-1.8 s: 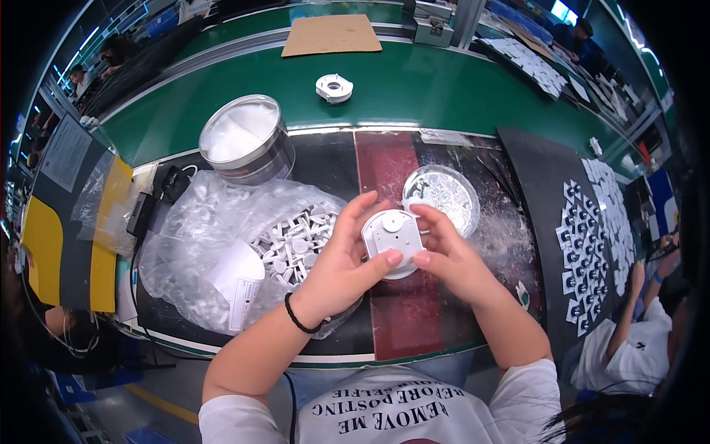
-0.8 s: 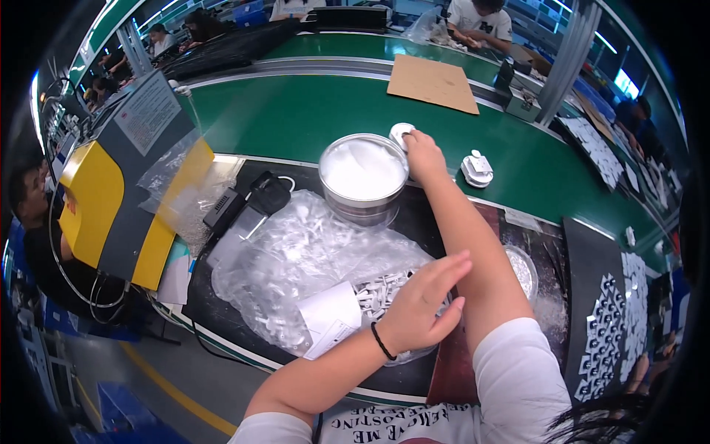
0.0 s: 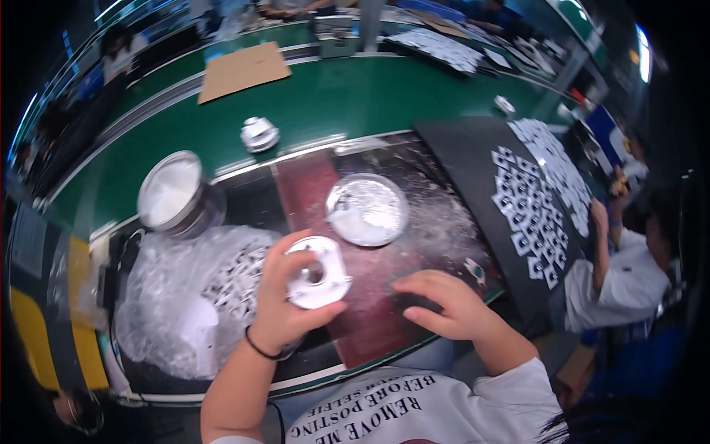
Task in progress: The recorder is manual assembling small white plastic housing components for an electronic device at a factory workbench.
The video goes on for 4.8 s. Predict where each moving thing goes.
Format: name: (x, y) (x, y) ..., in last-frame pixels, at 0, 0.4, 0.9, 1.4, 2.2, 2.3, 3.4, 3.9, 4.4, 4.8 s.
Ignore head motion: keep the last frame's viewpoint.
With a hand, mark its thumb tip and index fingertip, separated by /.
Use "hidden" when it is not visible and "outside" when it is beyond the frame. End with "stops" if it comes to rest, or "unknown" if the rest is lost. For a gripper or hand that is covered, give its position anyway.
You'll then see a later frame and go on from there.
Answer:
white round plastic housing: (317, 272) (316, 273) (315, 273) (316, 272) (313, 269) (315, 269) (350, 294) (337, 272) (338, 274) (343, 282)
square metal-backed circuit plate: hidden hidden hidden (495, 221) (489, 225) (487, 226) (358, 287) (344, 271) (344, 270) (348, 283)
left hand: (340, 308)/(314, 254) (345, 309)/(285, 237) (343, 310)/(283, 232) (343, 308)/(291, 234) (339, 303)/(292, 230) (340, 303)/(293, 230) (367, 326)/(316, 228) (363, 307)/(293, 225) (364, 308)/(308, 232) (367, 316)/(342, 268)
right hand: (411, 311)/(401, 285) (505, 280)/(523, 254) (491, 264)/(509, 239) (476, 253)/(495, 223) (485, 239)/(490, 220) (488, 238)/(489, 221) (346, 287)/(335, 273) (358, 296)/(341, 262) (355, 296)/(344, 265) (360, 303)/(348, 275)

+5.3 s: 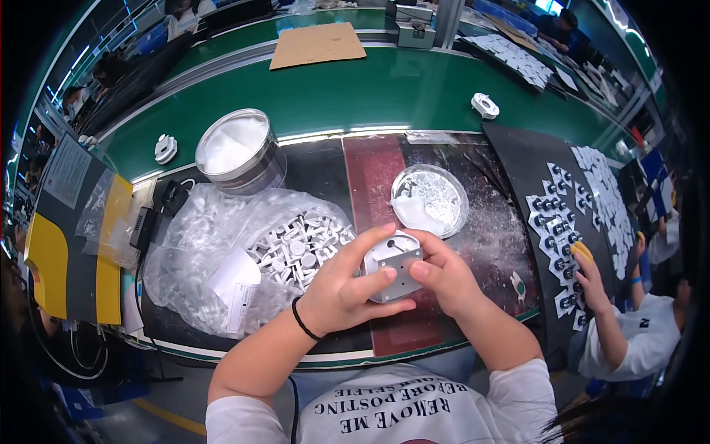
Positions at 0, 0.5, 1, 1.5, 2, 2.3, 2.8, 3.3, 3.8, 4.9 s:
white round plastic housing: (393, 264) (323, 216) (335, 216) (350, 228) (353, 231) (355, 234) (396, 265) (392, 258) (387, 250) (368, 105)
white round plastic housing: (485, 105) (485, 105) (485, 105) (485, 105) (485, 105) (485, 105) (485, 105) (485, 105) (485, 105) (313, 103)
square metal-backed circuit plate: (396, 275) (321, 213) (331, 212) (353, 224) (356, 227) (358, 230) (403, 264) (397, 258) (390, 251) (368, 99)
white plastic pin with round head: hidden hidden (344, 275) (429, 209) (428, 212) (433, 211) (414, 220) (418, 220) (391, 222) (371, 89)
left hand: (407, 304)/(402, 270) (361, 259)/(321, 207) (363, 257)/(325, 203) (376, 271)/(350, 215) (377, 275)/(352, 217) (379, 279)/(358, 221) (407, 307)/(407, 258) unknown
right hand: (412, 267)/(394, 233) (386, 256)/(378, 228) (361, 274)/(358, 261) (438, 212)/(438, 206) (436, 217)/(436, 213) (438, 215)/(433, 212) (417, 228)/(403, 215) (420, 229)/(406, 216) (415, 245)/(412, 202) (319, 121)/(331, 105)

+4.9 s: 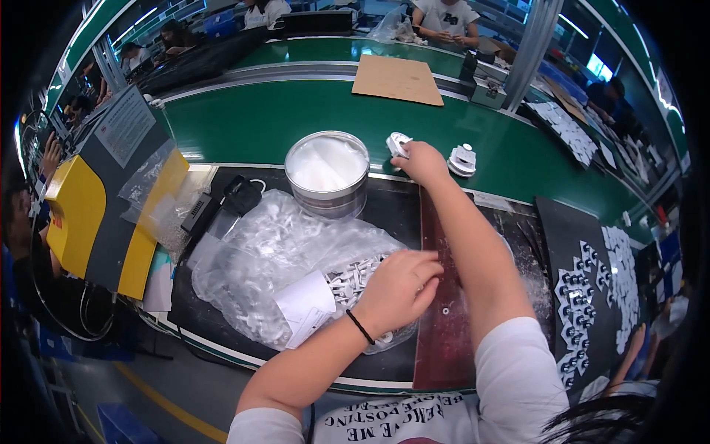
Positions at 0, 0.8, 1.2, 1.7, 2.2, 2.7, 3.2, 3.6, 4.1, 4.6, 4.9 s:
white round plastic housing: (399, 147) (478, 316) (474, 316) (469, 308) (469, 307) (477, 322) (474, 322) (473, 316) (469, 302) stops
square metal-backed circuit plate: hidden hidden (566, 378) (566, 378) (568, 378) (504, 348) (465, 322) (467, 320) (457, 310) (455, 311) (452, 302)
left hand: (434, 291)/(439, 273) (444, 340)/(446, 273) (438, 342)/(437, 270) (440, 334)/(429, 260) (437, 335)/(429, 262) (448, 345)/(459, 284) (454, 347)/(462, 276) (454, 335)/(461, 283) (451, 323)/(456, 275) (450, 327)/(458, 278) (449, 317)/(453, 275)
right hand: (395, 163)/(408, 150) (528, 372)/(551, 350) (536, 393)/(559, 377) (541, 394)/(564, 381) (553, 389)/(567, 383) (512, 348)/(516, 324) (463, 318)/(463, 305) (465, 314)/(461, 307) (458, 303)/(462, 277) (453, 302)/(455, 280) (457, 308)/(454, 271)

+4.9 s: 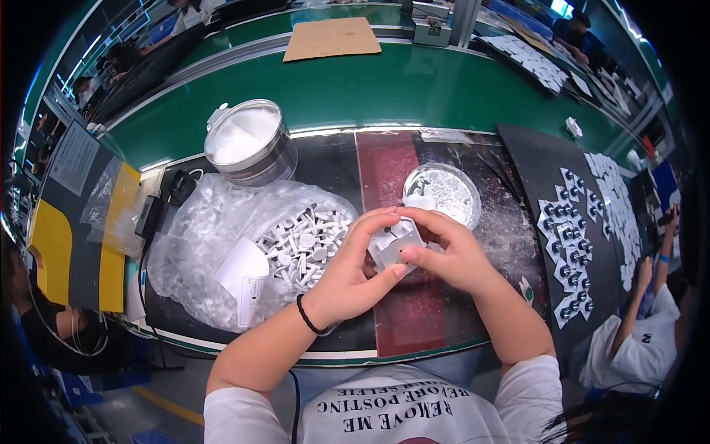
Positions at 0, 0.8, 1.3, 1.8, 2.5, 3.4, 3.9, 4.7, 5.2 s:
white round plastic housing: (395, 245) (391, 245) (391, 244) (367, 223) (384, 239) (347, 207) (352, 212) stops
square metal-backed circuit plate: (398, 251) (394, 251) (393, 252) (369, 226) (387, 241) (349, 209) (353, 214) stops
white plastic pin with round head: hidden hidden hidden hidden hidden hidden (375, 264) (440, 206) (438, 209)
left hand: (400, 269)/(397, 218) (388, 254)/(392, 226) (388, 255)/(401, 230) (368, 239)/(356, 200) (390, 254)/(372, 211) (348, 212)/(324, 177) (353, 216)/(331, 181) unknown
right hand: (406, 257)/(399, 214) (403, 251)/(398, 212) (402, 251)/(395, 214) (421, 233)/(397, 213) (407, 246)/(388, 227) (380, 251)/(369, 227) (393, 265)/(383, 255) (448, 210)/(449, 207) (446, 213)/(446, 210)

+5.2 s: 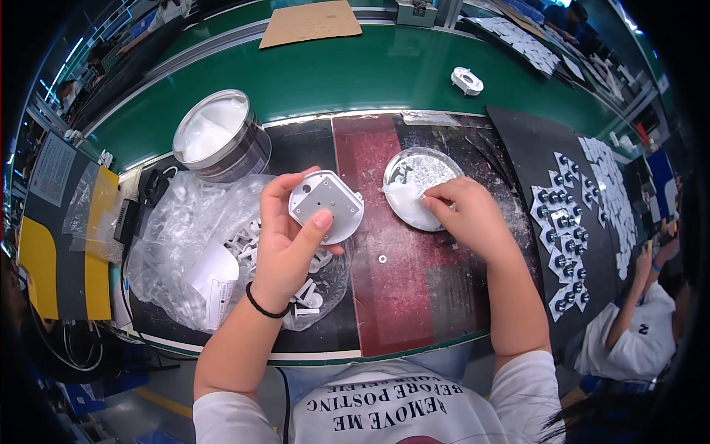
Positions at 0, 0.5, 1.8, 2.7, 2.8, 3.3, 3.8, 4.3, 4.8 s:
white round plastic housing: (325, 206) (331, 219) (360, 218) (372, 273) (371, 273) (344, 232) (381, 80) (330, 85) (330, 85)
white round plastic housing: (467, 81) (467, 81) (467, 81) (467, 81) (467, 81) (467, 81) (467, 81) (275, 85) (319, 156)
square metal-backed circuit plate: (327, 209) (332, 221) (365, 220) (376, 278) (375, 278) (348, 239) (378, 77) (330, 78) (330, 78)
white plastic pin with round head: (423, 198) (425, 195) (474, 179) (392, 226) (391, 226) (333, 216) (375, 64) (329, 66) (329, 66)
left hand: (326, 214)/(302, 174) (337, 222)/(316, 178) (336, 222)/(316, 179) (384, 274)/(367, 203) (384, 274)/(366, 202) (370, 247)/(336, 177) (356, 235)/(323, 166) (342, 225)/(322, 177) (344, 236)/(319, 184)
right hand: (431, 202)/(431, 199) (432, 198)/(435, 189) (480, 185)/(477, 176) (399, 231)/(384, 219) (399, 231)/(384, 220) (383, 243)/(384, 186) (394, 79)/(408, 81) (309, 114)/(312, 95) (396, 333)/(386, 307)

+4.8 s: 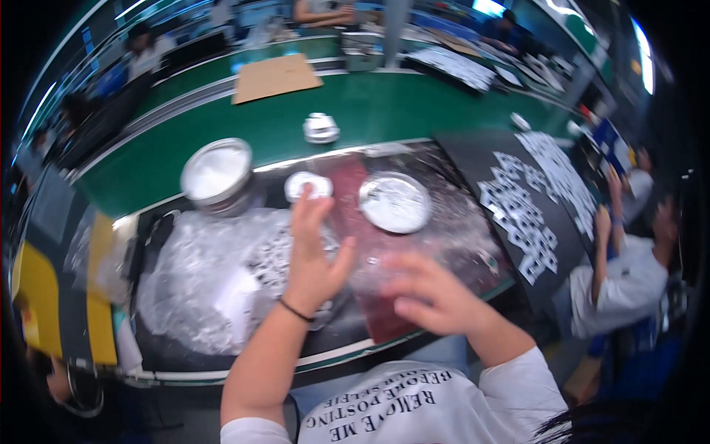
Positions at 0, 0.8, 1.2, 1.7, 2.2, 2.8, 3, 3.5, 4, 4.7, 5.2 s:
blue anti-static strap with cord: hidden hidden hidden (477, 349) (464, 347) (434, 341) (416, 360) (396, 377) (352, 354) (353, 344) (353, 337)
left hand: (345, 240)/(325, 199) (338, 239)/(322, 196) (335, 244)/(329, 208) (343, 254)/(350, 238) (358, 259)/(367, 246) (431, 357)/(440, 342) (403, 394)/(412, 384) (392, 366)/(390, 349) (354, 367)/(350, 363) (327, 362)/(310, 336) (326, 361)/(311, 336)
right hand: (401, 308)/(389, 288) (458, 266)/(461, 262) (459, 270)/(463, 265) (464, 388)/(462, 387) (461, 378)/(459, 385) (453, 309)/(456, 320) (439, 307)/(447, 322) (430, 311)/(435, 322) (413, 266)/(397, 263) (420, 294)/(413, 293) (419, 293)/(414, 293)

